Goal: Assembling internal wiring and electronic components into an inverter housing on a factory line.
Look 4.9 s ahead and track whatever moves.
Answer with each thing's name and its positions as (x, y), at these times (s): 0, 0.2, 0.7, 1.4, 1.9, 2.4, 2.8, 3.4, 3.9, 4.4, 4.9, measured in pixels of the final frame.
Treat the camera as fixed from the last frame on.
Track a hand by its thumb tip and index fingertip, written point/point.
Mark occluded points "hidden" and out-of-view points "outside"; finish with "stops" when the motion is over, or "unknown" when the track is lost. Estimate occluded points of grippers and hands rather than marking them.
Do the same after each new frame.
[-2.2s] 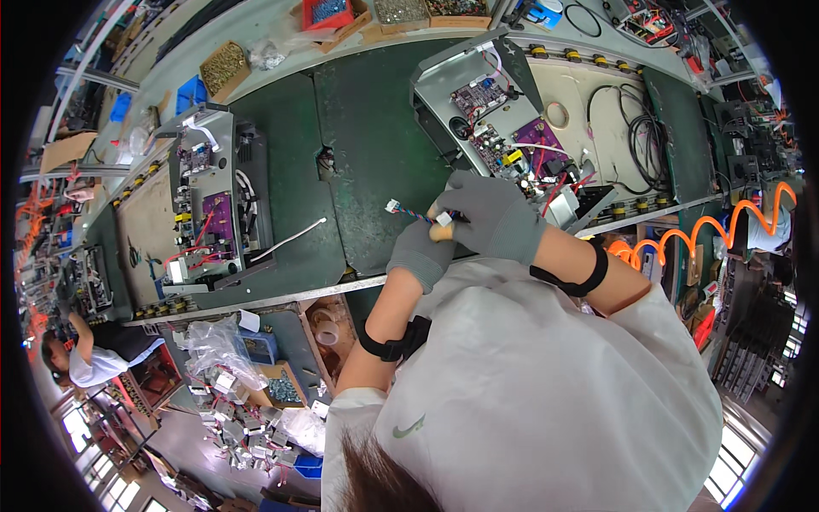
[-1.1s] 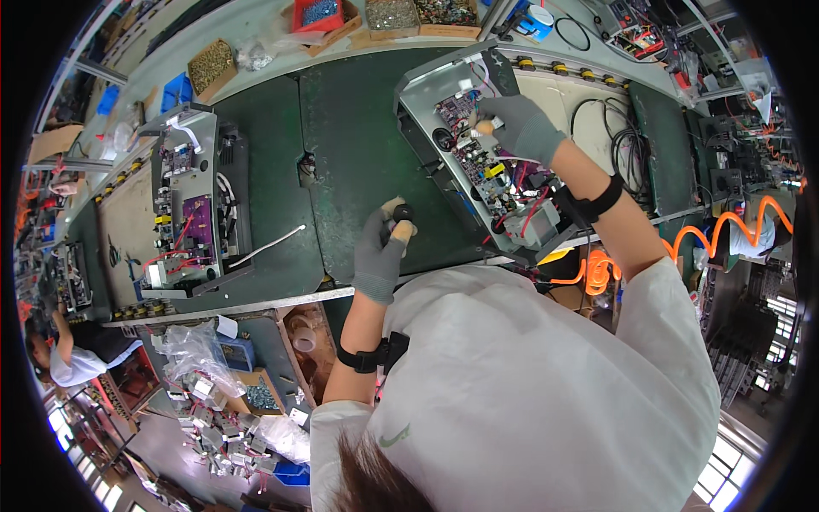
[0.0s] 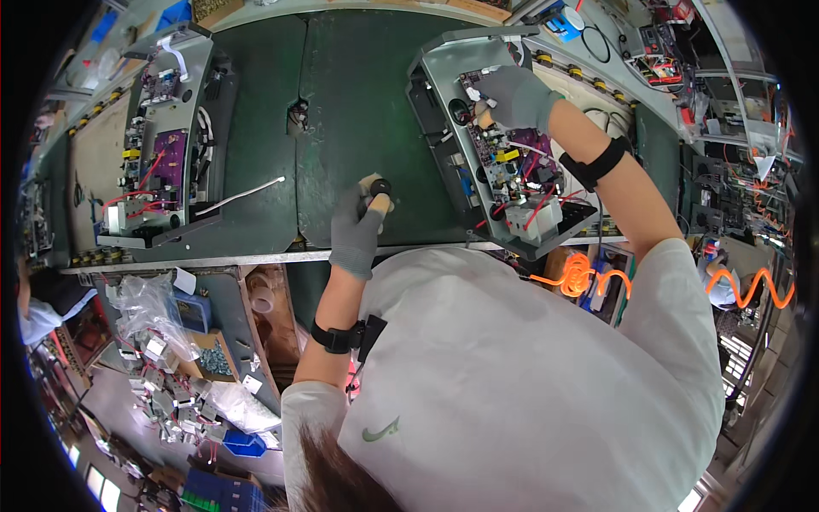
grey metal inverter chassis with circuit boards: (499, 143) (499, 143) (499, 143) (503, 135) (487, 133) (494, 134) (492, 133) (493, 133) (489, 134) (483, 132) (528, 138)
small black ring: (380, 188) (375, 190) (396, 174) (443, 35) (468, 40) (423, 41) (441, 20) hidden hidden hidden hidden
left hand: (382, 199)/(378, 178) (378, 202)/(374, 183) (397, 191)/(393, 163) (458, 58)/(456, 63) (442, 65)/(444, 54) (464, 59)/(460, 48) (456, 64)/(453, 54) (469, 69)/(465, 59) (455, 62)/(446, 56) (433, 64)/(433, 60) (457, 115)/(464, 100)
right hand: (491, 107)/(485, 98) (490, 113)/(485, 103) (485, 117)/(478, 102) (551, 184)/(556, 173) (558, 185)/(563, 180) (560, 185)/(563, 183) (559, 187)/(563, 181) (559, 185)/(564, 180) (559, 186)/(564, 183) (557, 186)/(559, 183) (582, 165)/(582, 159)

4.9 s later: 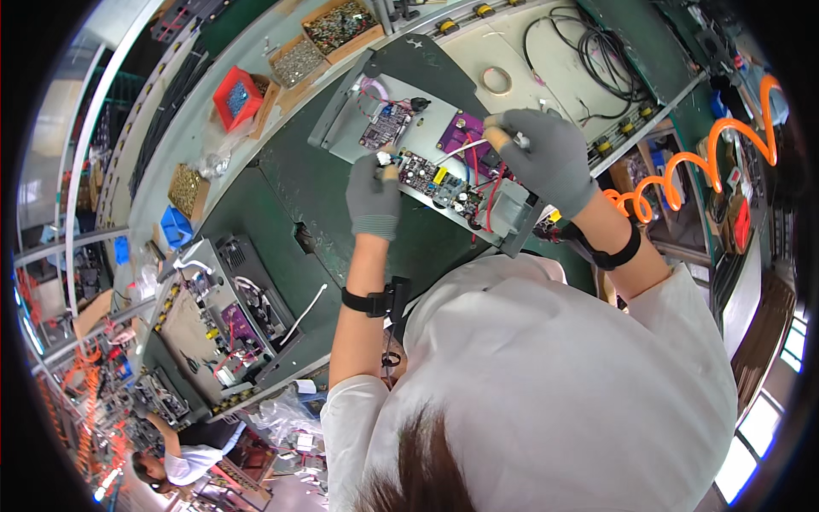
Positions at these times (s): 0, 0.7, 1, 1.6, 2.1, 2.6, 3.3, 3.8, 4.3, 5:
short multicolored wire harness with white plugs: (386, 156) (398, 156) (402, 151) (398, 148) (400, 149) (401, 147) (401, 145) (385, 175) (387, 192) (400, 166)
left hand: (387, 167)/(383, 151) (409, 165)/(403, 158) (411, 164)/(405, 158) (414, 164)/(409, 157) (416, 163)/(411, 157) (416, 163)/(411, 157) (414, 160)/(411, 153) (452, 198)/(440, 179) (418, 198)/(416, 186) (427, 172)/(401, 160)
right hand: (492, 137)/(492, 128) (442, 123)/(430, 121) (437, 122)/(423, 121) (428, 117)/(415, 114) (431, 113)/(417, 113) (432, 114)/(422, 115) (429, 113)/(421, 104) (445, 204)/(402, 144) (437, 201)/(422, 184) (440, 132)/(426, 134)

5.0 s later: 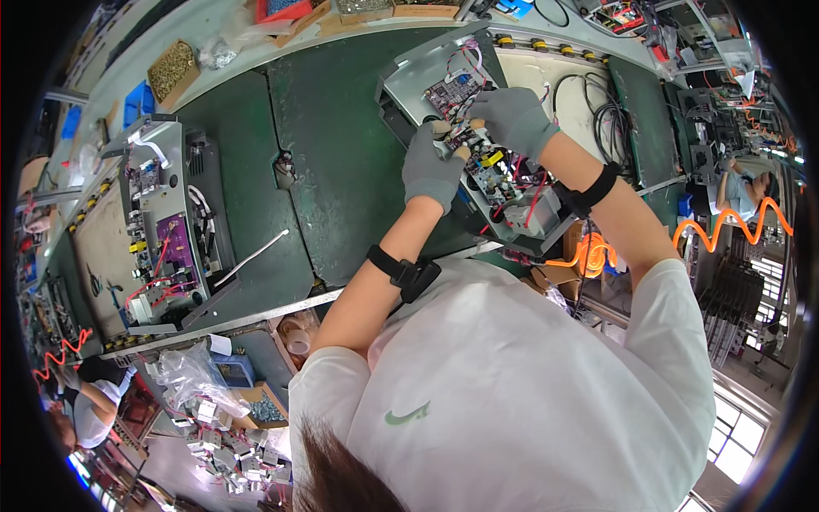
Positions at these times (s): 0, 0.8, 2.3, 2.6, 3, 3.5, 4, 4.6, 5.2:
grey metal inverter chassis with circuit boards: (476, 141) (476, 141) (476, 141) (479, 138) (502, 140) (510, 139) (514, 142) (510, 142) (519, 145)
short multicolored wire harness with white plugs: (457, 133) (457, 133) (445, 116) (447, 114) hidden hidden hidden hidden hidden
left hand: (463, 152)/(443, 130) (463, 156)/(441, 132) (428, 119)/(421, 116) (426, 117)/(421, 117) (432, 118)/(422, 122) (424, 123)/(415, 124) (425, 114)/(412, 120) (424, 118)/(412, 122) (440, 91)/(422, 82)
right hand: (491, 123)/(476, 119) (477, 123)/(472, 119) (480, 158)/(462, 134) (485, 167)/(464, 140) (538, 173)/(543, 144) (549, 179)/(551, 173) (549, 179)/(549, 182) stops

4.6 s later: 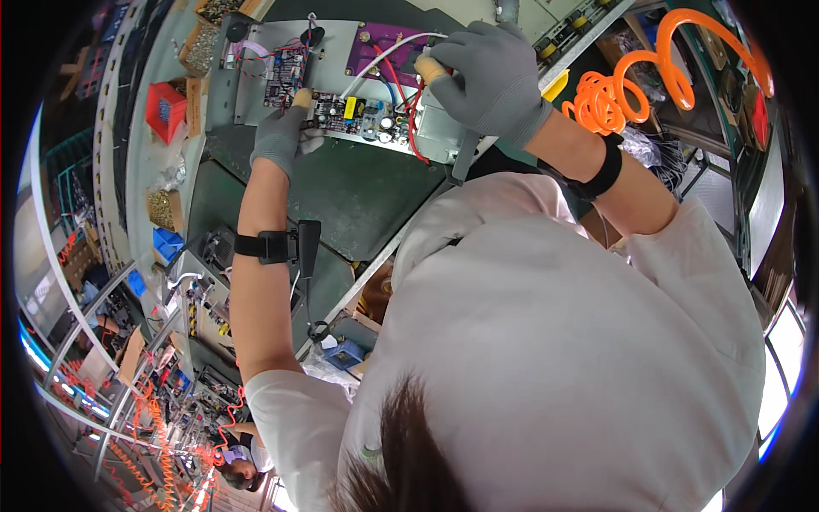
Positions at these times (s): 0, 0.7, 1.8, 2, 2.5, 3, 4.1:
grey metal inverter chassis with circuit boards: (339, 90) (330, 100) (340, 76) (346, 68) (338, 69) (336, 72) (352, 72)
red and blue lead with white connector: (311, 24) (311, 24) (344, 20) (301, 2) (315, 21) hidden (413, 46)
left hand: (303, 105)/(304, 112) (273, 95)/(262, 97) (319, 51)/(307, 47) (319, 38)/(309, 28) (339, 26)/(324, 11) (394, 61)/(408, 44) (404, 55)/(405, 44)
right hand: (434, 73)/(440, 65) (438, 72)/(448, 69) (438, 71)/(442, 70) (437, 77)/(441, 71) (439, 80)/(440, 72) (499, 39)/(470, 22) (462, 66)/(470, 63)

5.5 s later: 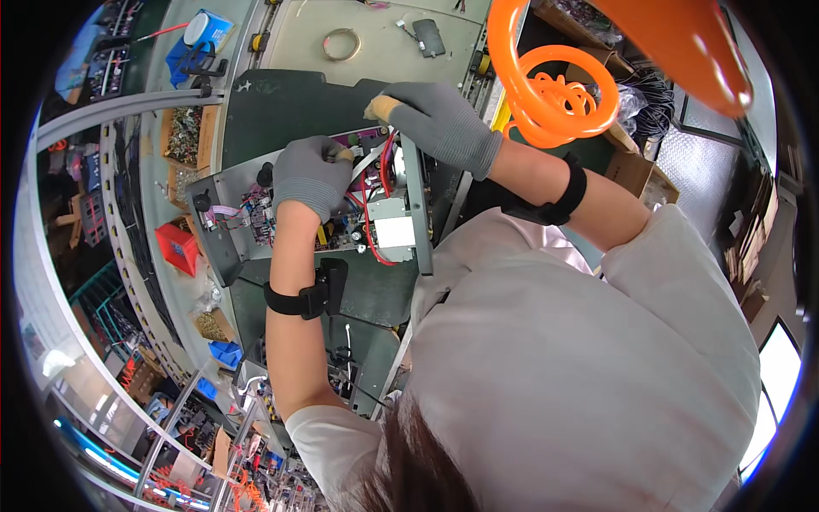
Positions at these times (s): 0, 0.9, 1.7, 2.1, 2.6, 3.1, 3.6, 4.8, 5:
left hand: (345, 156)/(336, 151) (350, 159)/(341, 157) (354, 157)/(337, 153) (350, 161)/(344, 151) (343, 173)/(340, 163) (333, 161)/(315, 151) (287, 236)/(292, 227) (340, 252)/(333, 237) (353, 247)/(345, 225)
right hand: (380, 107)/(378, 110) (399, 106)/(382, 116) (398, 103)/(383, 119) (403, 98)/(388, 122) (403, 100)/(387, 127) (405, 97)/(389, 114) (441, 248)/(433, 164) (392, 111)/(369, 93) (397, 115)/(376, 99)

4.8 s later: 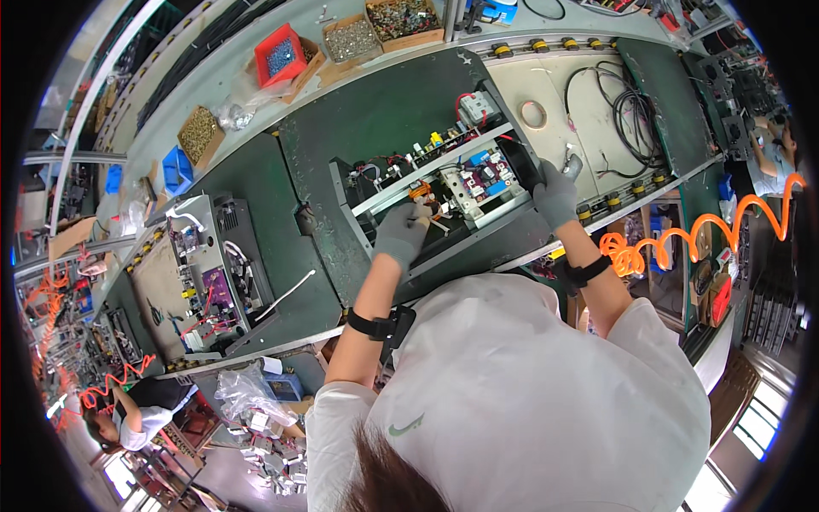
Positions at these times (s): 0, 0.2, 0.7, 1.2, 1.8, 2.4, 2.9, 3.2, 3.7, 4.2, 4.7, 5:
grey metal inverter chassis with circuit boards: (435, 186) (435, 187) (437, 181) (438, 179) (437, 178) (437, 175) (436, 174) (435, 175) (441, 174) stops
left hand: (412, 215)/(418, 200) (422, 223)/(436, 204) (435, 201)/(435, 180) (443, 181)/(443, 169) (436, 199)/(434, 181) (434, 195)/(434, 174) (436, 192)/(435, 176) (435, 196)/(437, 175) (430, 182)/(431, 170) stops

